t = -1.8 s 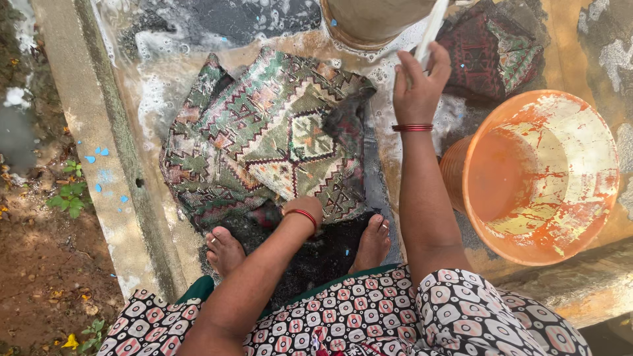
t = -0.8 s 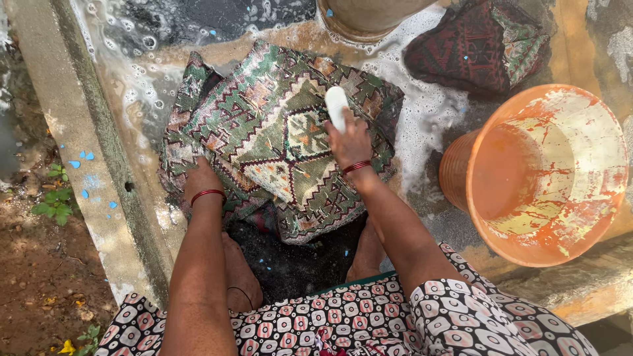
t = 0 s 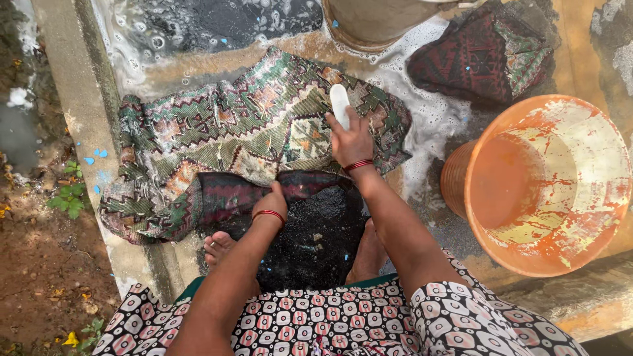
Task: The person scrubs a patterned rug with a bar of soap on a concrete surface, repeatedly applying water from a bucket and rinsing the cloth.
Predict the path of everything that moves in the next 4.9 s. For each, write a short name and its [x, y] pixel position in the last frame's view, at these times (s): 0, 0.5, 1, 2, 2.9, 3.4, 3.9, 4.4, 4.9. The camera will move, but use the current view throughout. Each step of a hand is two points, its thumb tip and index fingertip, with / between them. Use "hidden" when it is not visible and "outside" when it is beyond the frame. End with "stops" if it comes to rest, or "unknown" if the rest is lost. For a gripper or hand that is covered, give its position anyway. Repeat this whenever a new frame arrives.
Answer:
green patterned rug: [257, 138] [262, 151] [283, 152] [282, 174] stops
white oblong scrub brush: [341, 107] [386, 91] [450, 102] [273, 167] [276, 176] [273, 200] [282, 230] [281, 200] [288, 188]
left hand: [284, 207]/[272, 182] [270, 181]/[261, 170] [287, 214]/[288, 197] [282, 153]/[280, 155] [276, 137]/[277, 143] [294, 142]/[297, 140] [247, 159]/[247, 160] [219, 189]/[221, 186] [236, 212]/[229, 206]
right hand: [336, 134]/[331, 116] [364, 119]/[377, 100] [422, 113]/[427, 103] [487, 150]/[480, 146] [505, 147]/[493, 141] [341, 207]/[321, 189] [290, 205]/[278, 191] [273, 198]/[265, 190] [310, 197]/[309, 187]

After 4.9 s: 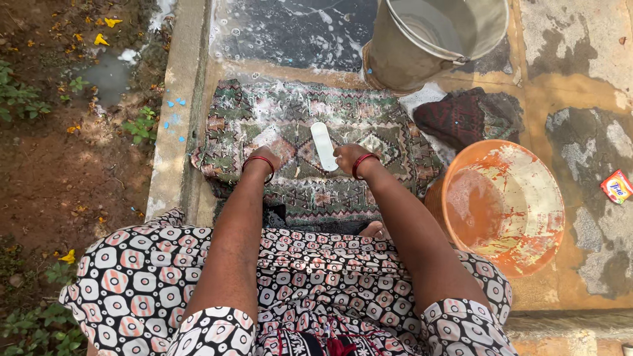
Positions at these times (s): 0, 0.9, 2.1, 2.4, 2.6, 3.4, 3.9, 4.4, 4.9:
white oblong scrub brush: [323, 146] [312, 151] [304, 138] [368, 126] [272, 151] [303, 121] [270, 151] [318, 142] [367, 123]
left hand: [275, 157]/[267, 155] [286, 196]/[257, 156] [291, 193]/[259, 153] [290, 193]/[259, 154] [291, 192]/[262, 153] [295, 187]/[262, 155] stops
right hand: [338, 157]/[337, 153] [326, 168]/[314, 151] [310, 154]/[303, 144] [354, 143]/[355, 129] [285, 163]/[277, 151] [308, 138]/[300, 129] [284, 163]/[277, 149] [318, 159]/[315, 143] [352, 139]/[355, 127]

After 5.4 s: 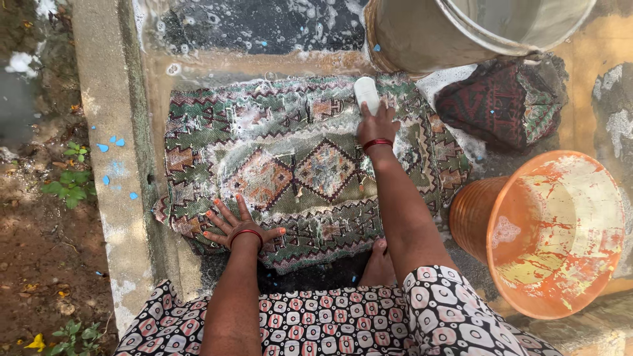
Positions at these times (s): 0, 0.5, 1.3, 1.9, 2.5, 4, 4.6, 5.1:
white oblong scrub brush: [368, 99] [316, 132] [318, 157] [319, 175] [310, 179] [301, 161] [294, 178] [339, 177]
left hand: [285, 233]/[237, 196] [285, 235]/[238, 196] [309, 167]/[303, 168] [322, 190]/[299, 177] [314, 183]/[288, 170] [302, 200]/[270, 148] [292, 208]/[271, 163] [335, 197]/[324, 167]
right hand: [359, 122]/[355, 104] [317, 157]/[307, 142] [319, 190]/[330, 159] [316, 221]/[320, 191] [302, 213]/[310, 183] [328, 194]/[326, 166] [351, 196]/[376, 168] [346, 206]/[377, 173]

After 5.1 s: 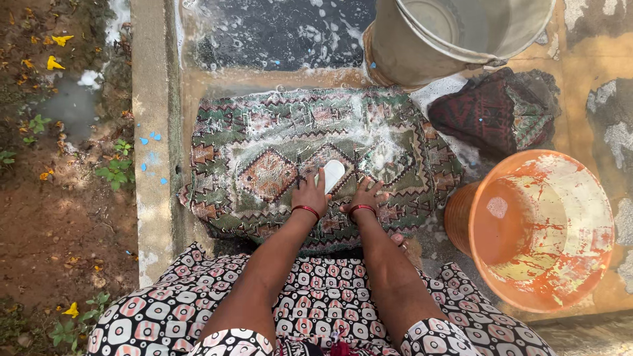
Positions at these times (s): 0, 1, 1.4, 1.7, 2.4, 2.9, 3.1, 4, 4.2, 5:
white oblong scrub brush: [329, 177] [236, 166] [293, 167] [292, 164] [337, 204] [311, 192] [330, 207] [320, 161] [328, 164] [427, 169]
left hand: [325, 196]/[315, 167] [252, 181]/[230, 168] [290, 183]/[280, 164] [295, 182]/[281, 163] [327, 217]/[324, 193] [305, 208]/[298, 188] [319, 219]/[316, 198] [324, 178]/[305, 150] [309, 167]/[298, 147] [301, 172]/[294, 140]
right hand: [339, 209]/[369, 177] [336, 210]/[365, 178] [336, 211]/[367, 179] [337, 210]/[368, 178] [352, 208]/[369, 176] [341, 212]/[370, 178] [341, 213]/[370, 179] [327, 160]/[325, 147] [340, 157]/[332, 142] [443, 168]/[437, 145]

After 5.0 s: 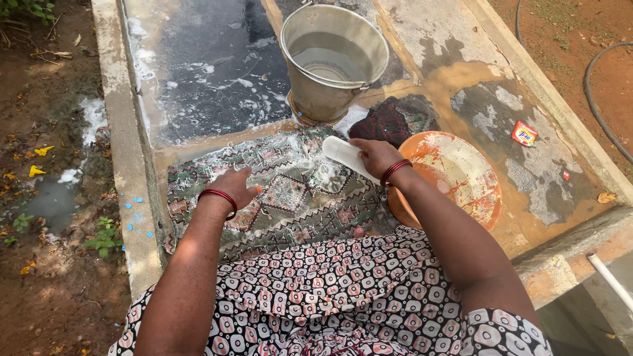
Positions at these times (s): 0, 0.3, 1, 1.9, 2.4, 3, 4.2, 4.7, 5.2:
white oblong scrub brush: [351, 158] [355, 157] [360, 157] [291, 199] [310, 195] [315, 190] [242, 202] [220, 206] [226, 199]
left hand: [259, 189]/[248, 170] [260, 192]/[249, 173] [264, 198]/[256, 178] [238, 237]/[230, 206] [255, 235]/[230, 220] [255, 243]/[249, 217] [269, 252]/[243, 218] [268, 252]/[245, 222] [268, 253]/[246, 223]
right hand: [361, 153]/[351, 140] [363, 153]/[353, 140] [361, 159]/[357, 147] [289, 189]/[290, 183] [308, 191]/[310, 182] [315, 186]/[316, 180] [258, 210]/[246, 202] [240, 215]/[226, 206] [241, 204]/[236, 197]

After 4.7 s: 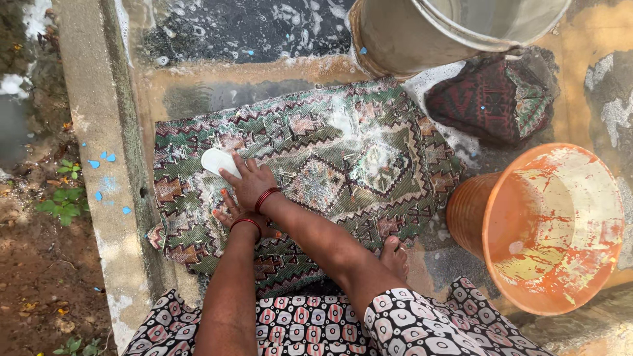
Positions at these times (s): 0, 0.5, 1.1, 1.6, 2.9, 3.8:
white oblong scrub brush: [224, 165] [234, 155] [237, 166] [280, 167] [320, 160] [251, 157]
right hand: [250, 184]/[232, 166] [253, 167]/[247, 153] [251, 183]/[241, 169] [291, 187]/[283, 172] [330, 182]/[319, 165] [254, 179]/[248, 163]

